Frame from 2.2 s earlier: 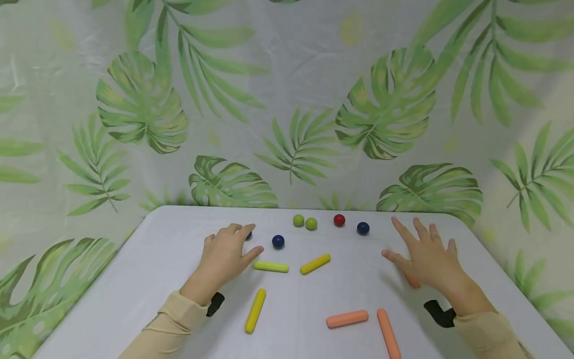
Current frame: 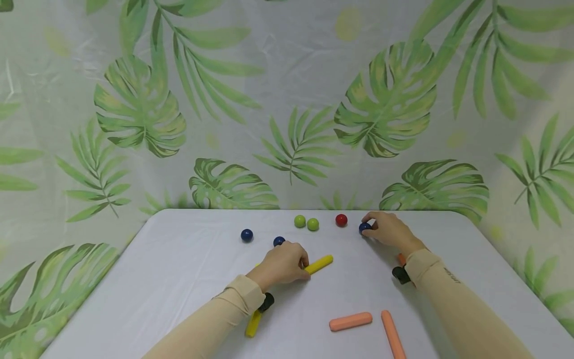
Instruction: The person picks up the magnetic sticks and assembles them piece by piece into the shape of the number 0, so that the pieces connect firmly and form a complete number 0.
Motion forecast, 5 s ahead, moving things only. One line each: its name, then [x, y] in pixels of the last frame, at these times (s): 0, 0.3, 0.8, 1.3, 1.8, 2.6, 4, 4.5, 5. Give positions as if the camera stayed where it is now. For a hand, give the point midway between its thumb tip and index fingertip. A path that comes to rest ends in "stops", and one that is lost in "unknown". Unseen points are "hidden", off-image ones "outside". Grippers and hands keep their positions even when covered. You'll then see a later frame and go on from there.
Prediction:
yellow magnetic stick: [318, 264] [319, 266] [320, 261] [322, 258] [328, 257] [328, 255] stops
dark blue magnetic ball: [365, 229] [366, 232] [364, 245] [357, 255] stops
left hand: [311, 273] [310, 271] [309, 263] [313, 258] [319, 257] [317, 251] [286, 240] stops
right hand: [366, 228] [367, 231] [365, 244] [358, 254] stops

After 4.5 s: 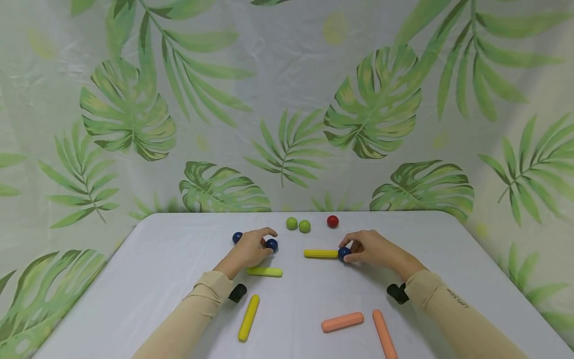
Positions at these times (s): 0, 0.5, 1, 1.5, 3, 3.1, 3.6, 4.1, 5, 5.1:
dark blue magnetic ball: [272, 245] [271, 247] [277, 244] [285, 247] [287, 250] [287, 250] [288, 250] [288, 250] stops
left hand: [279, 242] [279, 245] [285, 243] [292, 247] [294, 249] [294, 249] [295, 249] [295, 248] [267, 269] [265, 270]

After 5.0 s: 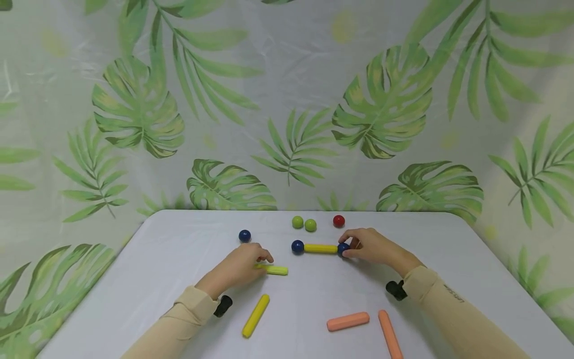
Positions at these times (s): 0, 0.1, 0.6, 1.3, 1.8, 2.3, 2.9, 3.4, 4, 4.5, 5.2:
lime green magnetic stick: [271, 269] [271, 270] [271, 270] [271, 269] [271, 269] [271, 269] [271, 269] [273, 269] [277, 265] [281, 265] [289, 270]
left hand: [273, 268] [271, 269] [269, 268] [269, 267] [269, 267] [269, 268] [274, 268] [278, 271] [281, 267] [285, 266] [294, 270]
right hand: [344, 249] [345, 248] [347, 249] [319, 239] [305, 242] stops

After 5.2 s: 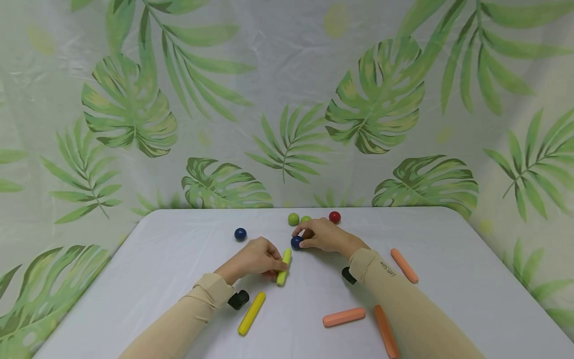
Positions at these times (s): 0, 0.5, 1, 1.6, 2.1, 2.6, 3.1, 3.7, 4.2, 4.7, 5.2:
lime green magnetic stick: [284, 267] [290, 266] [293, 264] stops
left hand: [289, 267] [295, 267] [297, 265] [299, 263] [301, 264] [289, 253] [269, 236] [252, 226] [247, 223] [247, 224] [249, 230]

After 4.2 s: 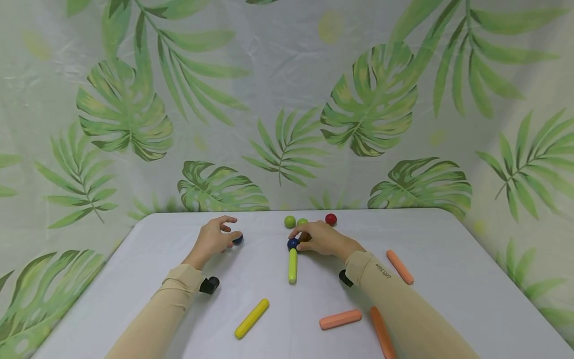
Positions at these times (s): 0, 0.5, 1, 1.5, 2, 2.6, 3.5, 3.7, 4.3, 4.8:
dark blue magnetic ball: [237, 238] [237, 238] [236, 237] [238, 241] [249, 247] [264, 264] [283, 286] [284, 287] [288, 290] [291, 289]
left hand: [243, 226] [243, 227] [245, 233] [246, 237] [257, 245] [270, 262] [289, 285] [290, 287] [293, 289] [296, 289]

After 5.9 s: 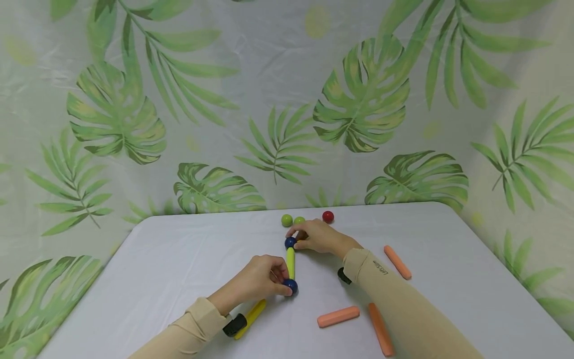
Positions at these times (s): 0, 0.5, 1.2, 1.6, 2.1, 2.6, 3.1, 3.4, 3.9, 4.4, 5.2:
yellow magnetic stick: [250, 318] [250, 318] [250, 318] [250, 318] [250, 318] [250, 318] [250, 318] [250, 318] [252, 322] [266, 329] [283, 324]
left hand: [293, 286] [290, 288] [290, 286] [282, 284] [267, 292] [262, 306] [262, 312] [263, 313] [265, 315] [276, 318] [290, 313]
right hand: [295, 241] [294, 242] [293, 241] [297, 240] [295, 267] [293, 282] stops

